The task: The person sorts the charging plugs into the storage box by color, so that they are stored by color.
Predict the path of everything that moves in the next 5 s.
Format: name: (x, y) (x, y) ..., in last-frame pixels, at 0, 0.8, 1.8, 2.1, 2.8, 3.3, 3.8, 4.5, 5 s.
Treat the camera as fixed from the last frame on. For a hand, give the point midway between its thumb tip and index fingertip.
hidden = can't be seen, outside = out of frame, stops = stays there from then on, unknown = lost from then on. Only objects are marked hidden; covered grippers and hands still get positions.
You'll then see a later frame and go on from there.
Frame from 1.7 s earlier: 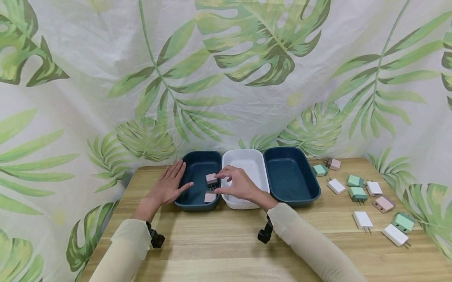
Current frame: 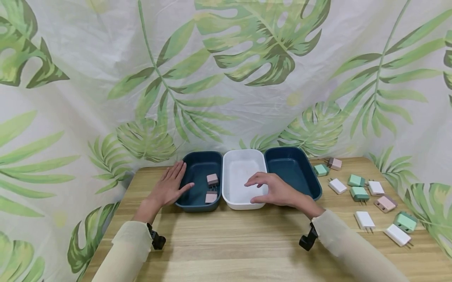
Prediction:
right hand: (239, 193) (261, 193) (286, 196) (292, 197) (309, 195) (324, 195) (336, 196) (354, 197) (363, 198)

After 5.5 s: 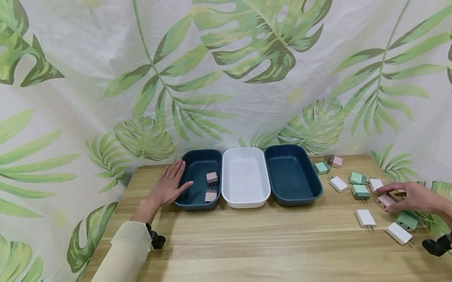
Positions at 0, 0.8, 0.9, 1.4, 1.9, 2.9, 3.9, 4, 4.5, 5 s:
pink charging plug: (386, 201) (387, 202) (386, 203) (385, 204) (384, 204) (381, 199) (372, 195) (370, 195) (365, 192) (361, 190)
right hand: (369, 200) (371, 202) (372, 202) (371, 203) (370, 203) (366, 198) (357, 192) (356, 192) (352, 190) (347, 189)

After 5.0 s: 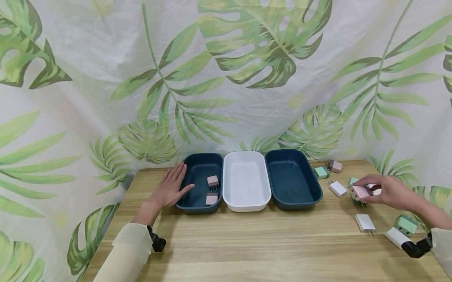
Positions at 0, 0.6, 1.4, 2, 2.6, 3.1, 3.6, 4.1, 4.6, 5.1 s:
pink charging plug: (360, 192) (353, 190) (342, 187) (334, 185) (325, 184) (316, 183) (307, 184) (297, 185) (288, 185) (277, 185)
right hand: (346, 192) (339, 190) (329, 187) (321, 185) (312, 185) (304, 183) (295, 184) (285, 186) (276, 186) (265, 186)

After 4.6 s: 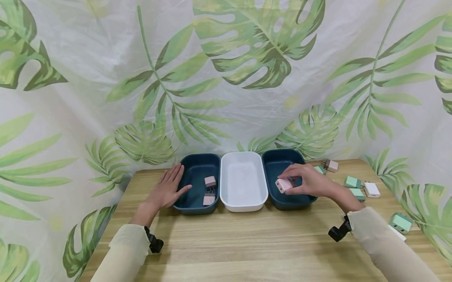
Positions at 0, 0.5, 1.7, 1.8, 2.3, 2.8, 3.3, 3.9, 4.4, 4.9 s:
pink charging plug: (284, 185) (274, 185) (248, 184) (246, 184) (235, 184) (226, 184) (218, 186) (207, 190) (201, 194) (197, 198)
right hand: (273, 186) (262, 186) (236, 185) (234, 185) (224, 185) (215, 185) (207, 186) (196, 189) (190, 195) (187, 197)

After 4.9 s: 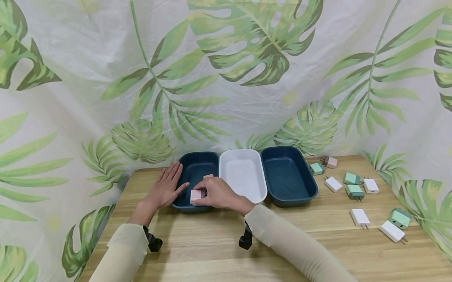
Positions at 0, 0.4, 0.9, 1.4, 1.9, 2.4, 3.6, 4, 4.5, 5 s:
right hand: (185, 196) (184, 197) (185, 194) (193, 191) (208, 188) (225, 186) (266, 180) (280, 175) (297, 169) (308, 165)

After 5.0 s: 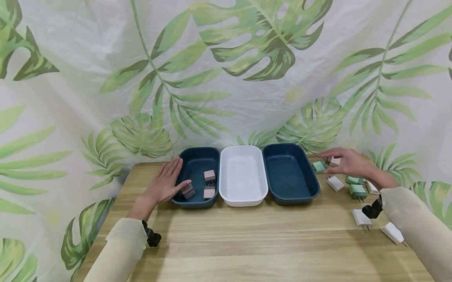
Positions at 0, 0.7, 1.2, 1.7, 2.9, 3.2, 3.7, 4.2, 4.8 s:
pink charging plug: (334, 161) (334, 161) (334, 161) (334, 164) (335, 170) (336, 168) (334, 164) (326, 162) (310, 159)
right hand: (311, 164) (317, 162) (318, 162) (318, 164) (322, 168) (321, 165) (320, 163) (313, 160) (297, 158)

